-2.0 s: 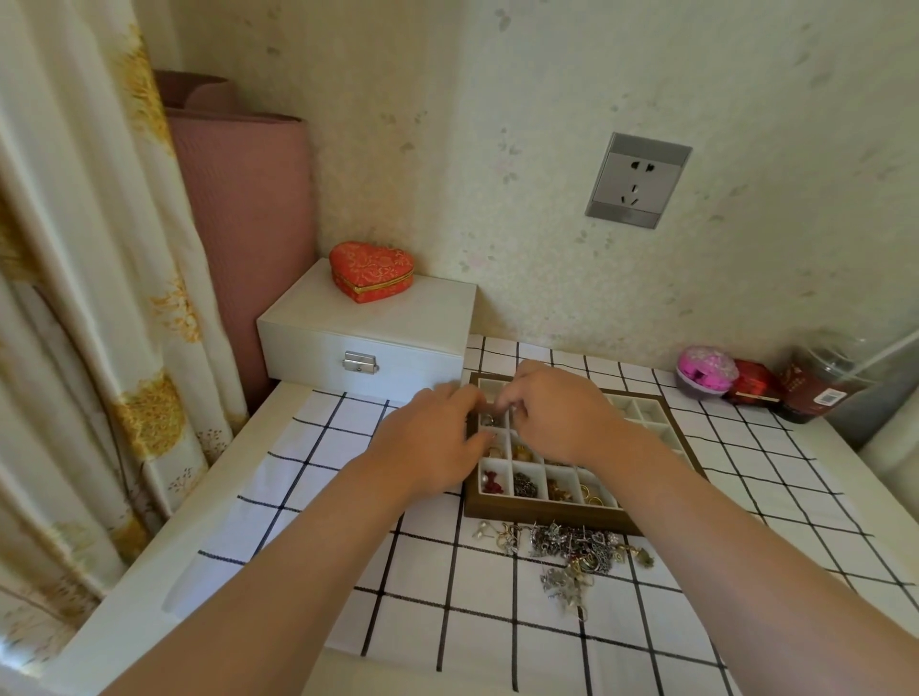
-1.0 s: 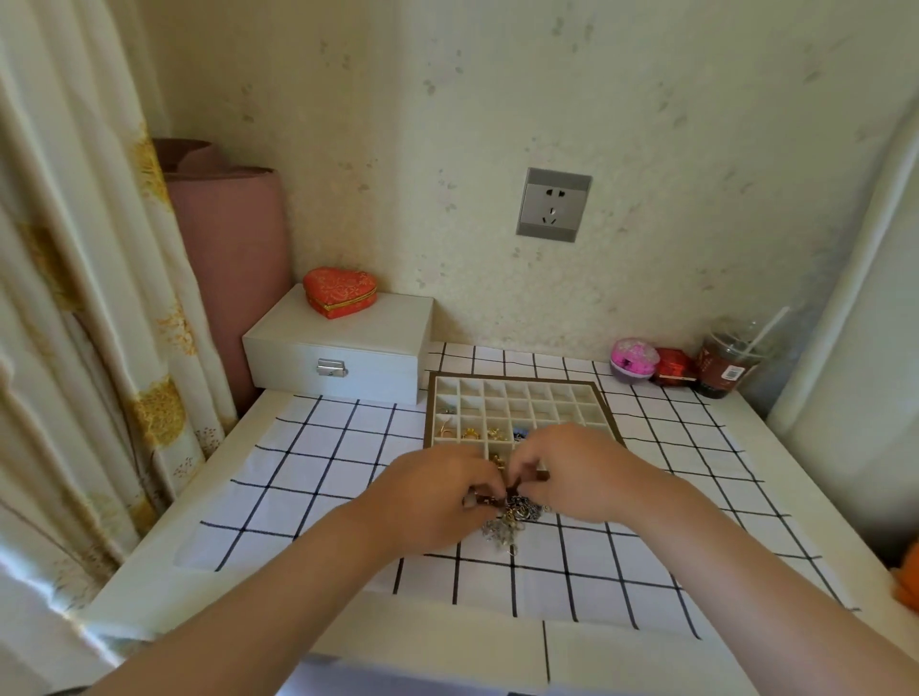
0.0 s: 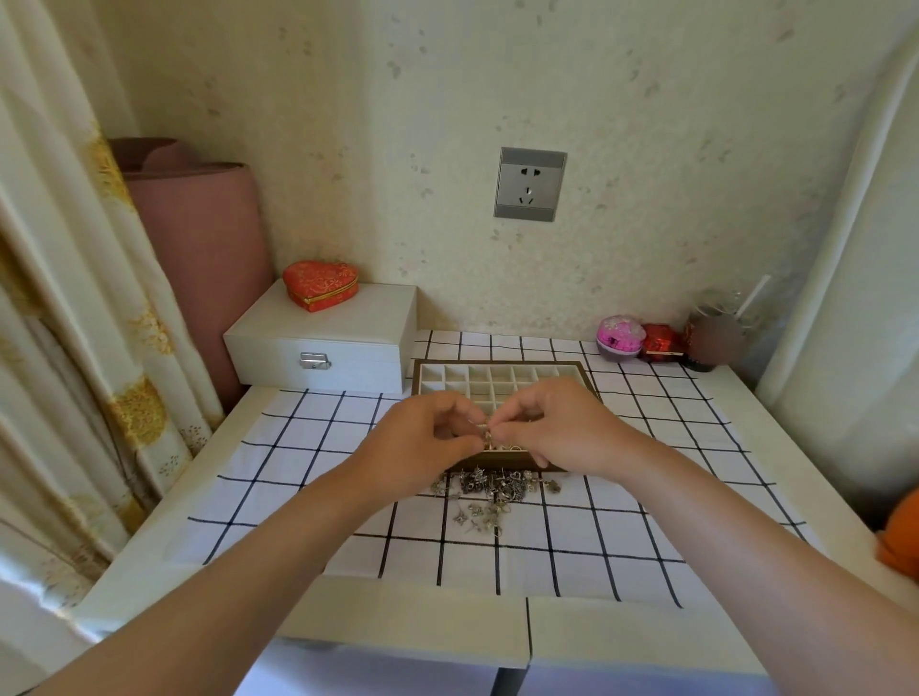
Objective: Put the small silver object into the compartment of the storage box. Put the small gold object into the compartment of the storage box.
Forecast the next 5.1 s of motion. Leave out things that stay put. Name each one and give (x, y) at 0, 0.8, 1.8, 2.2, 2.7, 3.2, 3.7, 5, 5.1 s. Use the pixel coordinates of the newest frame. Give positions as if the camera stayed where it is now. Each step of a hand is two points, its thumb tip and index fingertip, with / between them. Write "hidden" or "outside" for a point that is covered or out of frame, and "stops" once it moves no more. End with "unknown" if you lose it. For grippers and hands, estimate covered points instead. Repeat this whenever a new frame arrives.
small silver earring: (485, 429) (471, 358) (448, 388) (449, 390) (451, 392) (454, 395) hidden hidden hidden
small silver charm: hidden hidden hidden hidden hidden (529, 480) (527, 420) (476, 369) (478, 383)
left hand: (484, 443)/(485, 427) (468, 356)/(471, 356) (435, 396)/(429, 376) (444, 403)/(444, 380) (501, 439)/(513, 428) (525, 485)/(536, 466) (524, 429)/(537, 408) (448, 375)/(465, 363) (455, 392)/(463, 373)
right hand: (490, 429)/(489, 432) (476, 356)/(472, 355) (449, 384)/(455, 396) (464, 380)/(444, 388) (510, 424)/(504, 429) (536, 472)/(526, 472) (531, 421)/(529, 429) (478, 368)/(474, 372) (477, 378)/(474, 382)

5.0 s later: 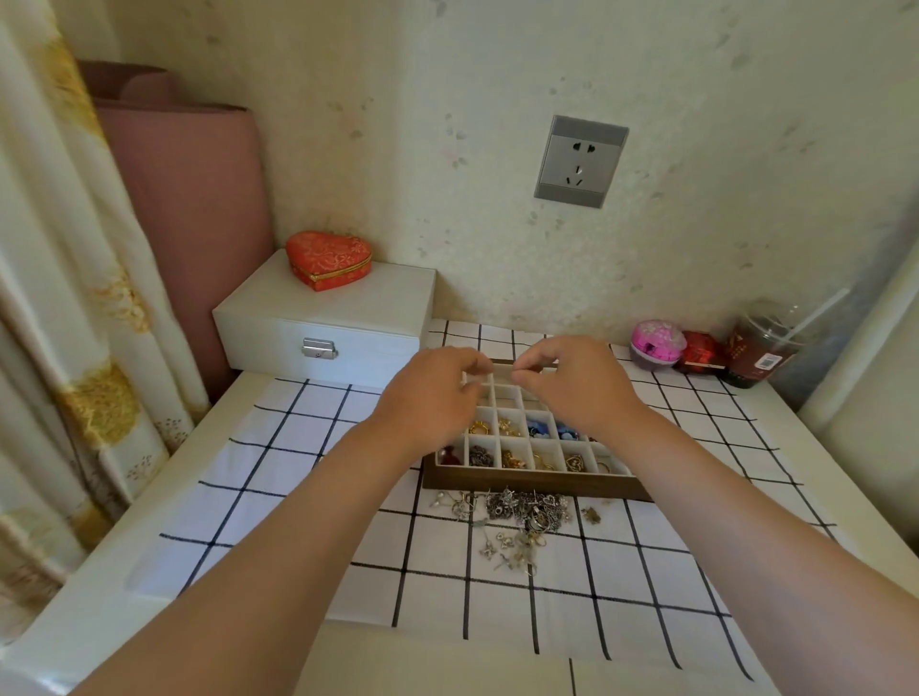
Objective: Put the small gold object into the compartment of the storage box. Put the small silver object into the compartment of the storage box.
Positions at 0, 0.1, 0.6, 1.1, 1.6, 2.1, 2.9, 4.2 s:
small gold earring: (590, 514) (590, 514) (590, 514) (590, 514) (587, 510) (585, 507) (580, 408) hidden
left hand: (478, 378)/(496, 364) (483, 397)/(490, 375) (494, 411)/(490, 379) (492, 406)/(491, 378) (555, 468)/(569, 455) (572, 478)/(585, 466) (582, 404)/(584, 397) (489, 426)/(490, 383)
right hand: (512, 372)/(508, 377) (508, 382)/(505, 387) (503, 385)/(505, 396) (514, 381)/(507, 391) (591, 514)/(571, 502) (594, 503)/(580, 503) (581, 422)/(580, 409) (505, 388)/(506, 401)

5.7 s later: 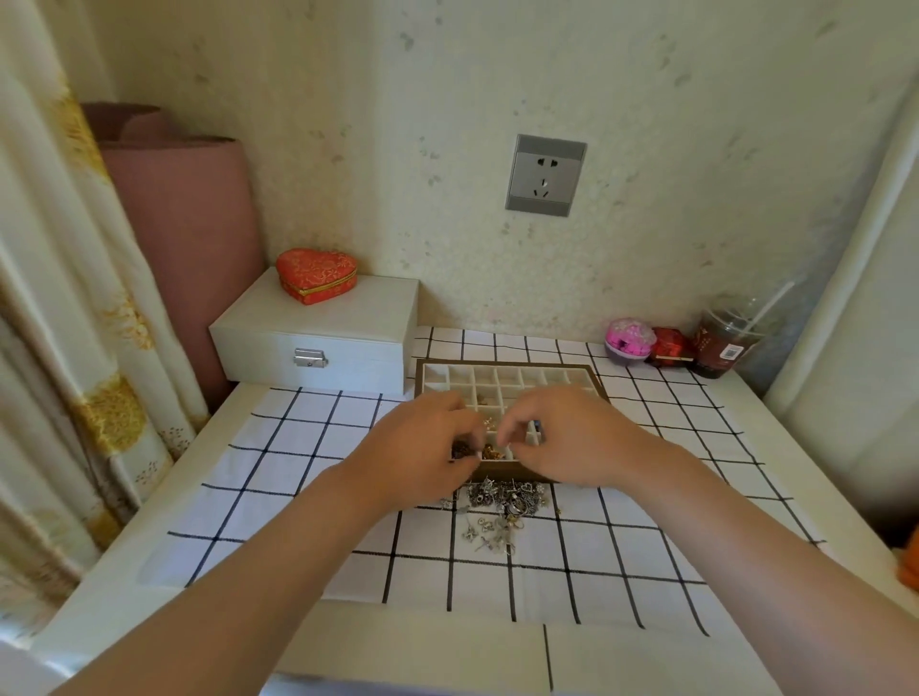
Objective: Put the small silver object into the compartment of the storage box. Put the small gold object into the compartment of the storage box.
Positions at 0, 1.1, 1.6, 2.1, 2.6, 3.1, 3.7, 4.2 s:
small silver ring: hidden (509, 462) (493, 375) (488, 338) (504, 391) hidden hidden (489, 400)
left hand: (480, 457)/(483, 447) (504, 471)/(514, 450) (492, 381)/(489, 375) (480, 336)/(484, 331) (488, 410)/(483, 370) (491, 412)/(488, 376) (492, 455)/(502, 443) (504, 505)/(514, 494)
right hand: (510, 445)/(494, 448) (511, 451)/(504, 463) (500, 381)/(489, 374) (493, 333)/(489, 335) (512, 386)/(512, 398) (506, 391)/(506, 400) (520, 462)/(509, 459) (517, 507)/(512, 508)

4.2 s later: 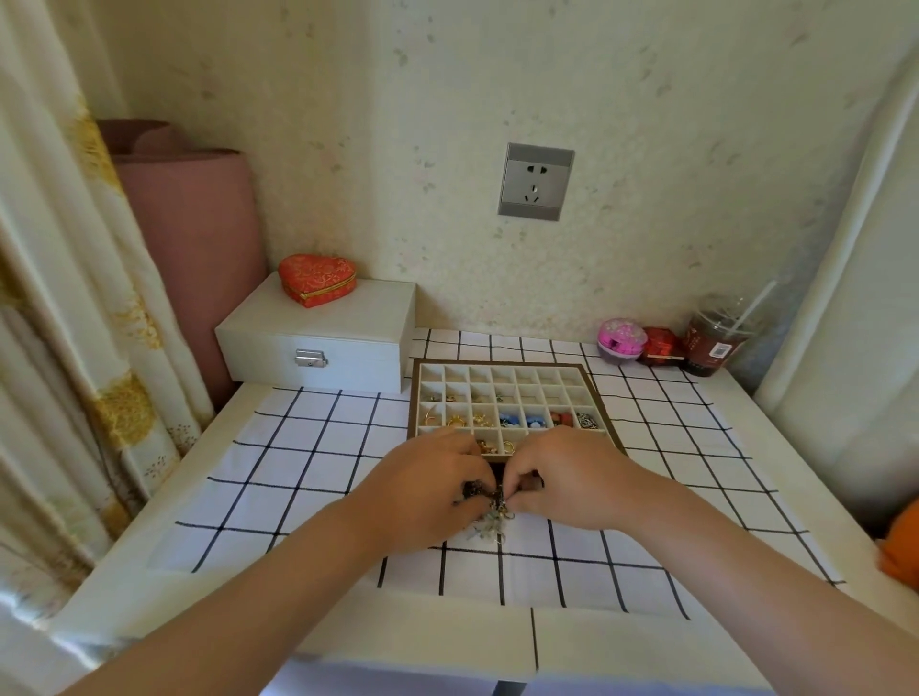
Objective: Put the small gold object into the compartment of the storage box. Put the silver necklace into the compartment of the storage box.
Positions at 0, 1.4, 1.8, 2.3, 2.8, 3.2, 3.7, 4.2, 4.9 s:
small gold jewelry piece: (501, 505) (502, 421) (506, 361) (506, 363) (505, 383) (504, 398) stops
silver pendant necklace: (511, 492) (511, 492) (511, 492) (511, 492) (511, 492) (511, 492) (511, 492) (514, 502) (516, 429)
left hand: (494, 496)/(503, 485) (504, 428)/(500, 425) (502, 359)/(508, 363) (487, 367)/(490, 356) (496, 406)/(491, 367) (489, 393)/(487, 363) (497, 425)/(506, 421) (510, 502)/(518, 501) (525, 453)/(518, 436)
right hand: (507, 498)/(502, 499) (504, 420)/(504, 439) (513, 359)/(505, 368) (506, 358)/(504, 365) (510, 380)/(518, 398) (507, 383)/(509, 390) (526, 432)/(520, 434) (518, 503)/(500, 489) (518, 422)/(515, 426)

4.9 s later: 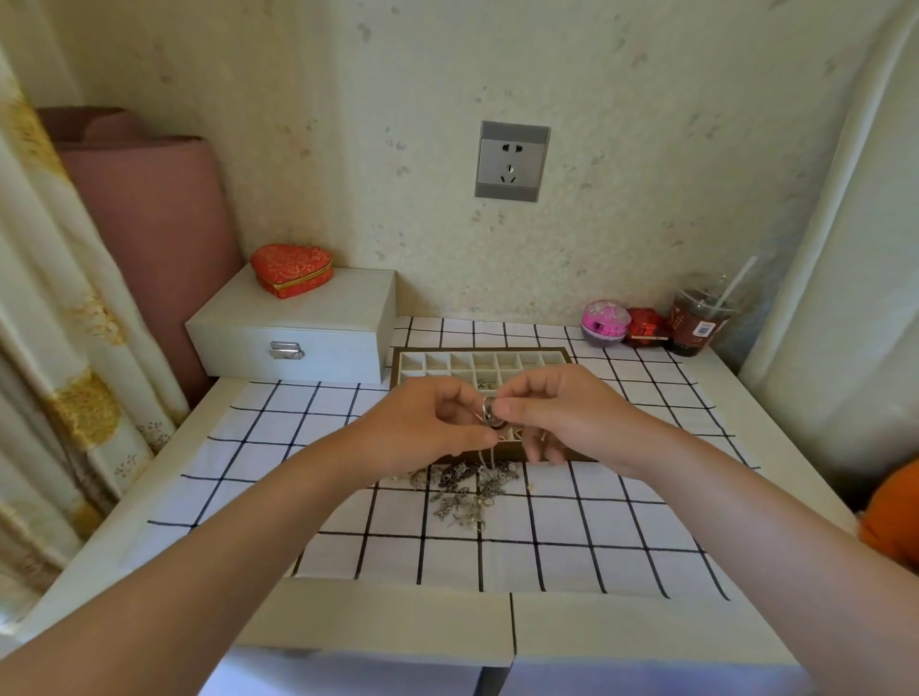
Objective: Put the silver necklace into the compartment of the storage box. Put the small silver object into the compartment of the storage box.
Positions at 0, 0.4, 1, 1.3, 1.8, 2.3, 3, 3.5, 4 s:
silver pendant necklace: (492, 415) (554, 338) (607, 334) (575, 352) (509, 327) (513, 342) (509, 376) stops
left hand: (501, 438)/(494, 422) (478, 407)/(466, 431) (443, 408)/(437, 412) (433, 290)/(432, 327) (483, 201)/(494, 229) (520, 220)/(523, 252) (498, 323)/(492, 338) (519, 345)/(525, 333) (484, 347)/(507, 348)
right hand: (493, 407)/(491, 411) (561, 315)/(547, 330) (612, 317)/(599, 319) (594, 349)/(581, 336) (505, 352)/(511, 380) (509, 361)/(519, 380) (512, 362)/(518, 378) (515, 362)/(519, 371) (535, 360)/(513, 358)

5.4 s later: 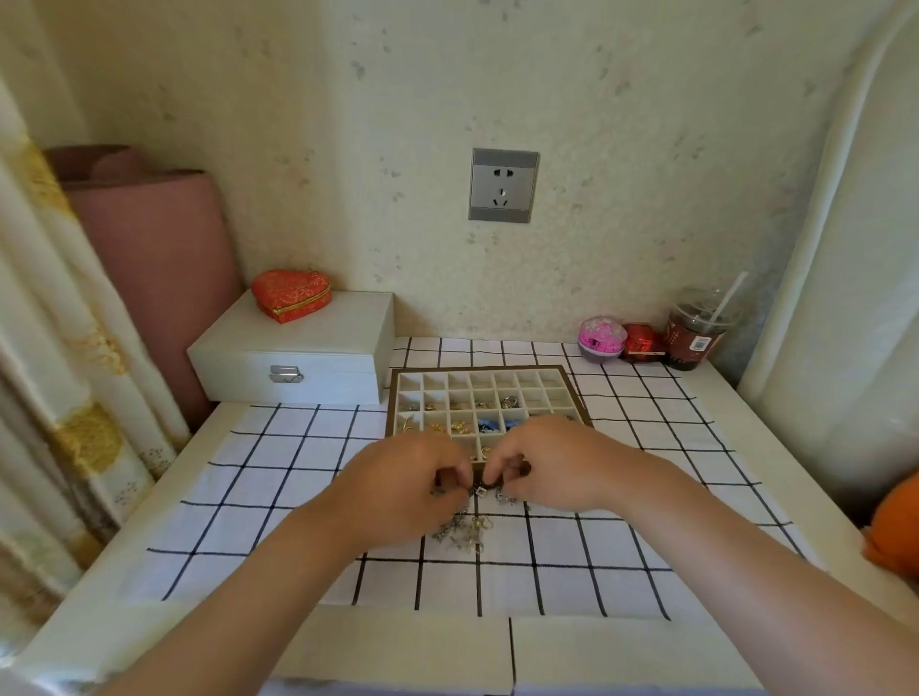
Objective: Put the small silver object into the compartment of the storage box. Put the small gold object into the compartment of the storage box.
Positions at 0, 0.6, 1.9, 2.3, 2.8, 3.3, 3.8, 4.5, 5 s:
small silver jewelry piece: hidden (490, 519) (494, 521) (478, 431) (478, 320) (472, 351) (482, 398) (479, 401) hidden
left hand: (466, 490)/(475, 487) (461, 520)/(469, 509) (477, 517)/(484, 518) (487, 444)/(493, 431) (479, 327)/(485, 324) (467, 348)/(474, 352) (455, 395)/(467, 375) (460, 403)/(469, 377) (466, 466)/(479, 467)
right hand: (502, 485)/(480, 482) (497, 509)/(480, 509) (496, 526)/(491, 522) (483, 440)/(482, 429) (486, 322)/(475, 315) (474, 350)/(468, 346) (486, 394)/(483, 401) (489, 396)/(480, 405) (508, 457)/(494, 456)

